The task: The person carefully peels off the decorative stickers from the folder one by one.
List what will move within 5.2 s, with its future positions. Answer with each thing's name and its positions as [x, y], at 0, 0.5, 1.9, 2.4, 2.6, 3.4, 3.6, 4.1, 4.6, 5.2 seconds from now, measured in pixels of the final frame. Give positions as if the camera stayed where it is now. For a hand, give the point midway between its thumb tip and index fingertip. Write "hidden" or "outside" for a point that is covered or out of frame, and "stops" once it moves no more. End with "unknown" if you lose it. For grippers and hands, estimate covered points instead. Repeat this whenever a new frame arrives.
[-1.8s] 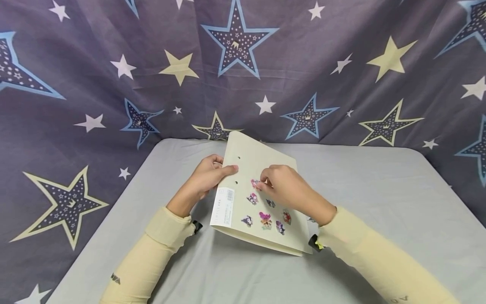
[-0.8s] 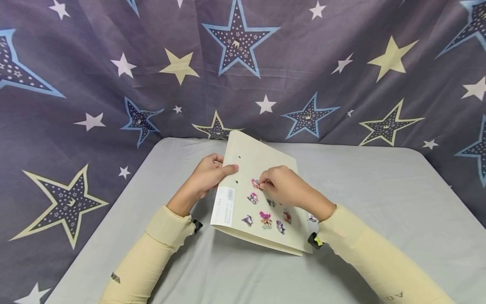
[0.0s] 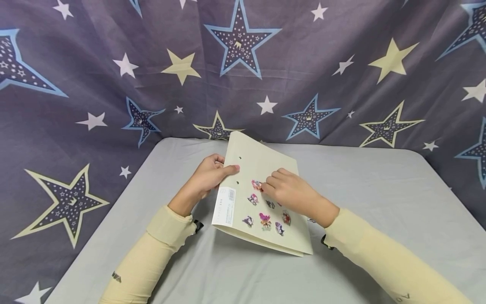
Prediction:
light pink cartoon sticker: [257, 185] [256, 185] [256, 182] [256, 183] [256, 182] [271, 170] [281, 165] [304, 160] [311, 183] [311, 183]
right hand: [259, 188] [259, 187] [258, 180] [257, 178] [258, 178] [274, 167] [283, 163] [305, 159] [311, 162] [298, 172]

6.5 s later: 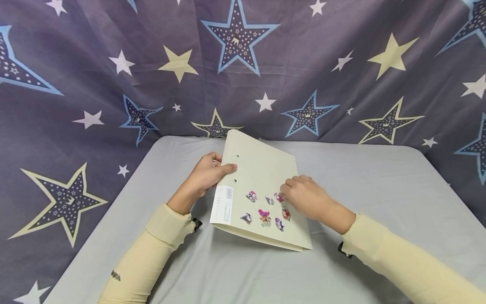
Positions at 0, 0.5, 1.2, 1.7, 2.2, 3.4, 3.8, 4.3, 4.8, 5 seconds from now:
pink and white cartoon sticker: [279, 197] [279, 197] [278, 197] [277, 197] [278, 196] [279, 192] [282, 187] [299, 186] [307, 185] [309, 184]
right hand: [278, 195] [277, 197] [277, 200] [279, 198] [278, 196] [278, 188] [283, 185] [299, 180] [309, 180] [313, 182]

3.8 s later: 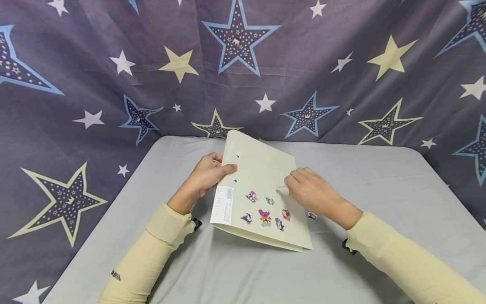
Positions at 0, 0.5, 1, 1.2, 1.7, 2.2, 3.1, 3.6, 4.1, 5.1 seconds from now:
pink and white cartoon sticker: [282, 187] [298, 186] [307, 185] stops
right hand: [283, 185] [299, 180] [309, 181] [312, 182] [311, 189] [312, 197] [294, 201] [283, 209] [278, 212] [278, 214]

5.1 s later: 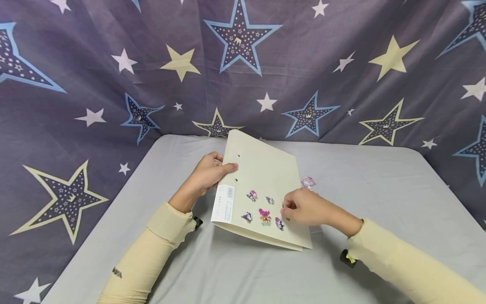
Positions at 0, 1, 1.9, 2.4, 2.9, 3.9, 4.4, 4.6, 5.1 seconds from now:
red cartoon sticker: [286, 213] [292, 209] [307, 185] [308, 186] hidden hidden [312, 193] stops
right hand: [279, 213] [289, 207] [309, 185] [308, 191] [300, 191] [278, 213] [278, 226] stops

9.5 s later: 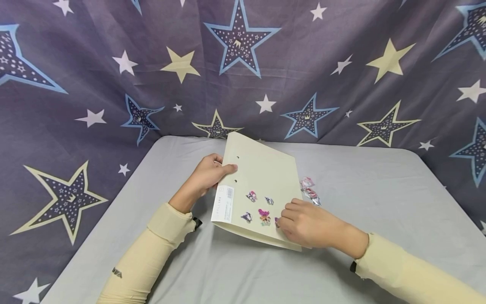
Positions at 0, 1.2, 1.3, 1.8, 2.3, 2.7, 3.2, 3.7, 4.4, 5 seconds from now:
purple cartoon sticker: [277, 222] [280, 217] [280, 215] [291, 199] [306, 185] [310, 187] [309, 191] hidden hidden hidden
right hand: [277, 225] [280, 211] [280, 209] [289, 196] [309, 181] [314, 185] [313, 190] [297, 188] [280, 189] [266, 196]

